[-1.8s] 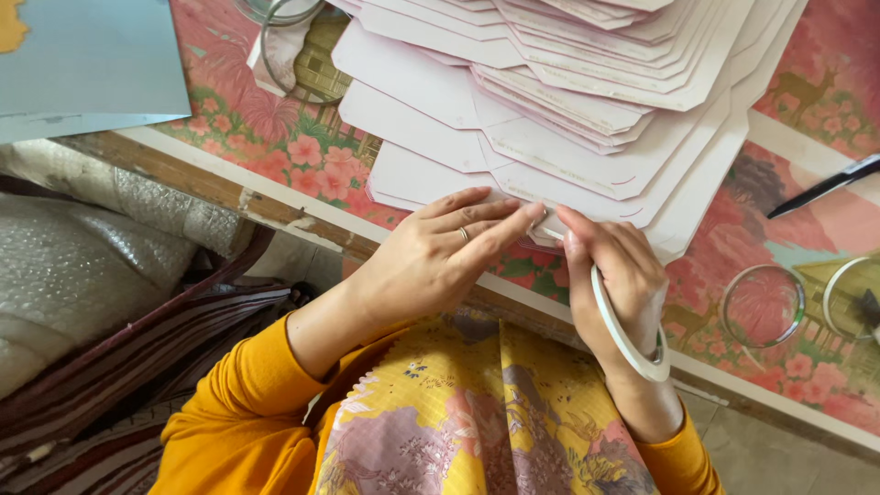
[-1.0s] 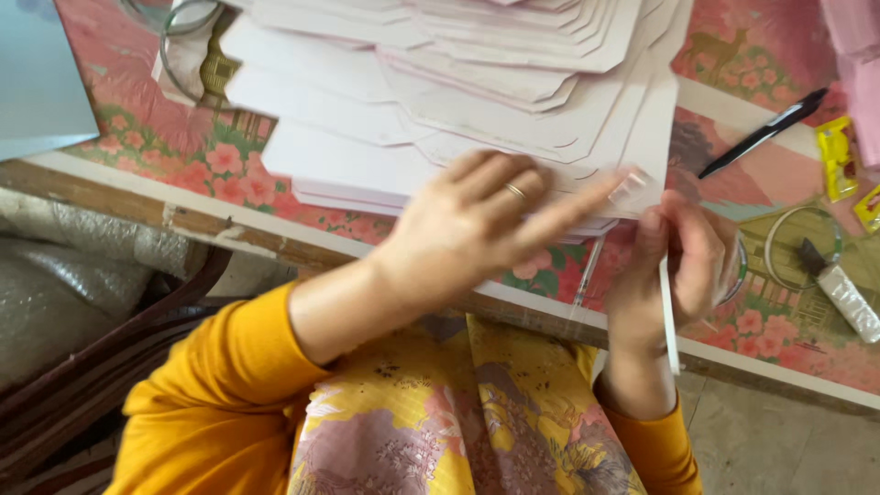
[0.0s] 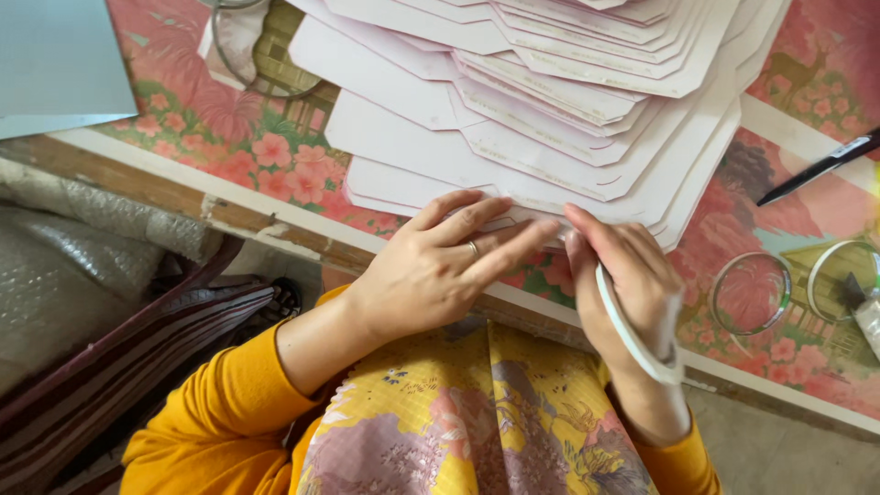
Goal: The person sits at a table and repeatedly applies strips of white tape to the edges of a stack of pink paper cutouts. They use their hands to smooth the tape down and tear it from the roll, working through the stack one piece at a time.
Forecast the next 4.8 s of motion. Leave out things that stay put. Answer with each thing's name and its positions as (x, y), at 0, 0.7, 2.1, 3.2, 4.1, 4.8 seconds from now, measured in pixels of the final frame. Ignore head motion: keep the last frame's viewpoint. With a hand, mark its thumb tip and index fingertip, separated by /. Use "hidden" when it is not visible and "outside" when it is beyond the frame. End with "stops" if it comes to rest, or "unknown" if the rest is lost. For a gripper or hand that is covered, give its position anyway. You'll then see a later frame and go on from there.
white tape roll: (638, 327) (763, 337) (709, 330) (638, 342) (698, 348) (729, 339)
pale pink paper cutout: (509, 206) (551, 167) (506, 171) hidden hidden hidden
pale pink paper cutout: hidden hidden hidden (523, 206) (580, 200) (563, 170)
left hand: (510, 261)/(549, 226) (574, 197)/(641, 178) (586, 281)/(654, 243) (482, 269)/(529, 239) (538, 166)/(599, 153) (515, 137)/(578, 92)
right hand: (581, 232)/(568, 208) (741, 234)/(780, 219) (670, 238)/(669, 236) (588, 241)/(575, 223) (669, 244)/(674, 239) (679, 247)/(684, 211)

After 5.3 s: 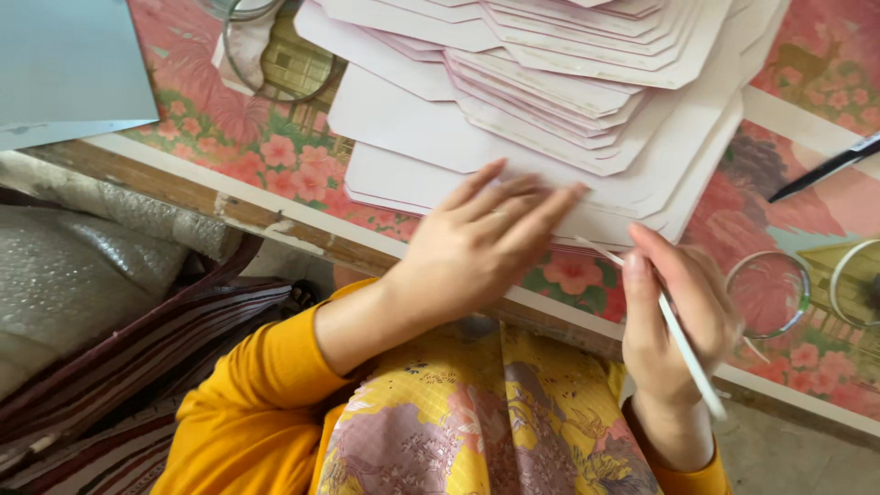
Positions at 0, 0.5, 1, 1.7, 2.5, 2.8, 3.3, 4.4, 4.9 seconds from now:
white tape roll: (692, 355) (713, 328) (750, 339) (669, 344) (720, 323) (740, 337) (656, 383) (685, 404) (623, 419)
small metal blade: hidden hidden (688, 192) (573, 190) (699, 245) (603, 192) (604, 231) (568, 234) (575, 231)
pale pink paper cutout: (461, 190) (461, 190) (528, 152) (491, 161) (491, 161) hidden hidden hidden hidden
pale pink paper cutout: hidden hidden (448, 185) (448, 185) (448, 185) (523, 160) (503, 169) stops
left hand: (552, 230)/(578, 189) (481, 235)/(529, 209) (600, 201)/(675, 189) (533, 232)/(563, 185) (621, 277)/(682, 240) (565, 206)/(601, 184) (545, 245)/(590, 225) (516, 243)/(566, 223) (510, 237)/(574, 222)
right hand: (641, 255)/(638, 234) (666, 229)/(676, 216) (728, 232)/(744, 227) (614, 246)/(605, 230) (676, 233)/(665, 229) (710, 233)/(722, 229) (604, 282)/(609, 282) (616, 297)/(632, 278) (537, 321)/(544, 314)

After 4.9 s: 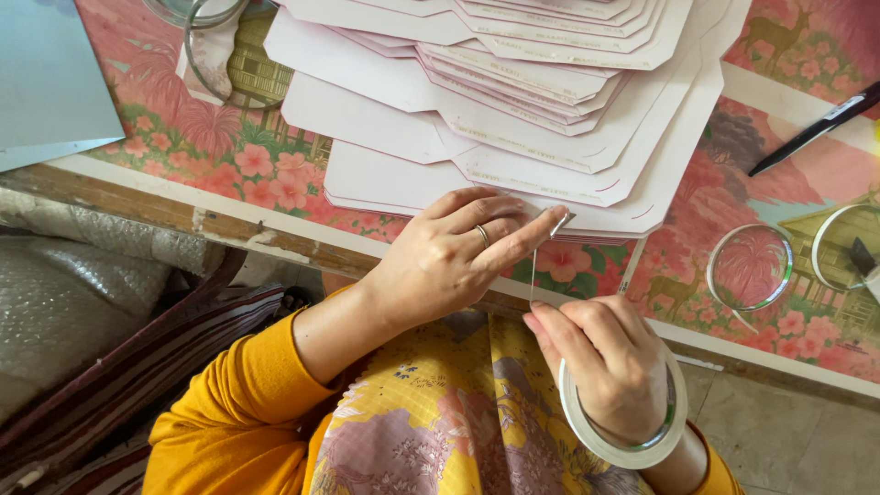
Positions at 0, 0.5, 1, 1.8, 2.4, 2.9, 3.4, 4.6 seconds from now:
white tape roll: (623, 406) (712, 314) (707, 305) (697, 322) (689, 332) (625, 319) (693, 313) (638, 325)
small metal blade: (562, 223) (560, 208) (598, 207) (599, 197) (600, 190) (597, 204) (594, 220) (507, 196)
pale pink paper cutout: (454, 186) (454, 186) (454, 186) (519, 168) (485, 146) (483, 153) (483, 153) hidden
left hand: (498, 233)/(561, 214) (510, 232)/(554, 201) (539, 242)/(595, 207) (504, 175)/(568, 147) (594, 268)/(598, 186) (463, 254)/(503, 221) (519, 257)/(584, 219) (472, 227)/(500, 190)
right hand: (531, 315)/(538, 308) (642, 222)/(652, 230) (637, 219)/(646, 222) (641, 227)/(652, 206) (640, 233)/(646, 217) (564, 228)/(552, 208) (648, 225)/(646, 220) (578, 234)/(571, 215)

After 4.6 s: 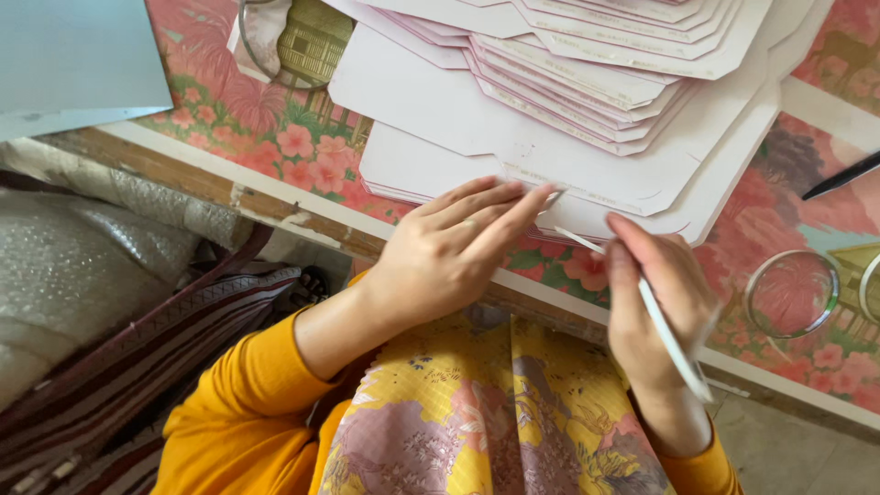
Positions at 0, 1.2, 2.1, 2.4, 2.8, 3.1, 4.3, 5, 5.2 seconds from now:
white tape roll: (674, 341) (729, 328) (700, 358) (668, 333) (729, 328) (743, 335) (646, 324) (794, 343) (720, 326)
small metal blade: (554, 198) hidden (640, 226) (540, 201) (556, 216) (731, 253) (574, 224) (596, 227) (604, 228)
pale pink paper cutout: (474, 172) (474, 172) (522, 150) (516, 158) (516, 158) (516, 158) hidden hidden hidden
pale pink paper cutout: hidden hidden hidden hidden hidden hidden (518, 187) (560, 165) (561, 157)
left hand: (514, 226)/(547, 191) (554, 243)/(602, 217) (616, 292)/(642, 215) (507, 230)/(534, 196) (501, 233)/(551, 209) (659, 279)/(718, 250) (525, 253)/(565, 223) (663, 260)/(726, 231) (508, 136)/(581, 108)
right hand: (619, 243)/(614, 222) (684, 231)/(691, 227) (657, 259)/(662, 246) (610, 237)/(603, 215) (668, 233)/(684, 221) (697, 239)/(685, 232) (591, 228)/(576, 203) (729, 236)/(744, 233) (671, 224)/(674, 219)

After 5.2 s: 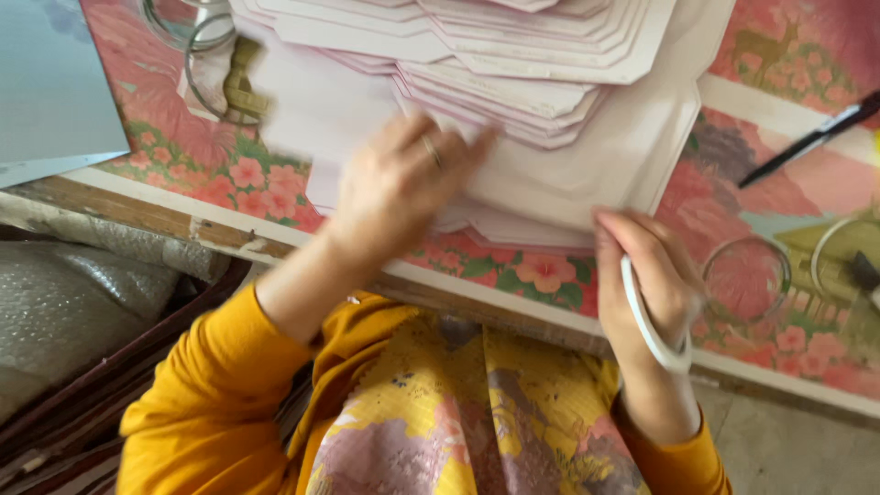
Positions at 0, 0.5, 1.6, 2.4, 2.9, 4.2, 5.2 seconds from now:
white tape roll: (655, 316) (604, 359) (683, 338) (663, 343) stops
pale pink paper cutout: (488, 168) (447, 157) hidden hidden hidden hidden hidden
pale pink paper cutout: (495, 228) (495, 228) (484, 169) (465, 189) stops
left hand: (439, 152)/(495, 121) (543, 278)/(550, 220) (523, 194)/(557, 168) (567, 269)/(586, 235) (567, 276)/(588, 236) stops
right hand: (602, 222)/(602, 217) (544, 270)/(543, 252) (664, 234)/(673, 229) (619, 246)/(621, 236) (628, 244)/(624, 229) stops

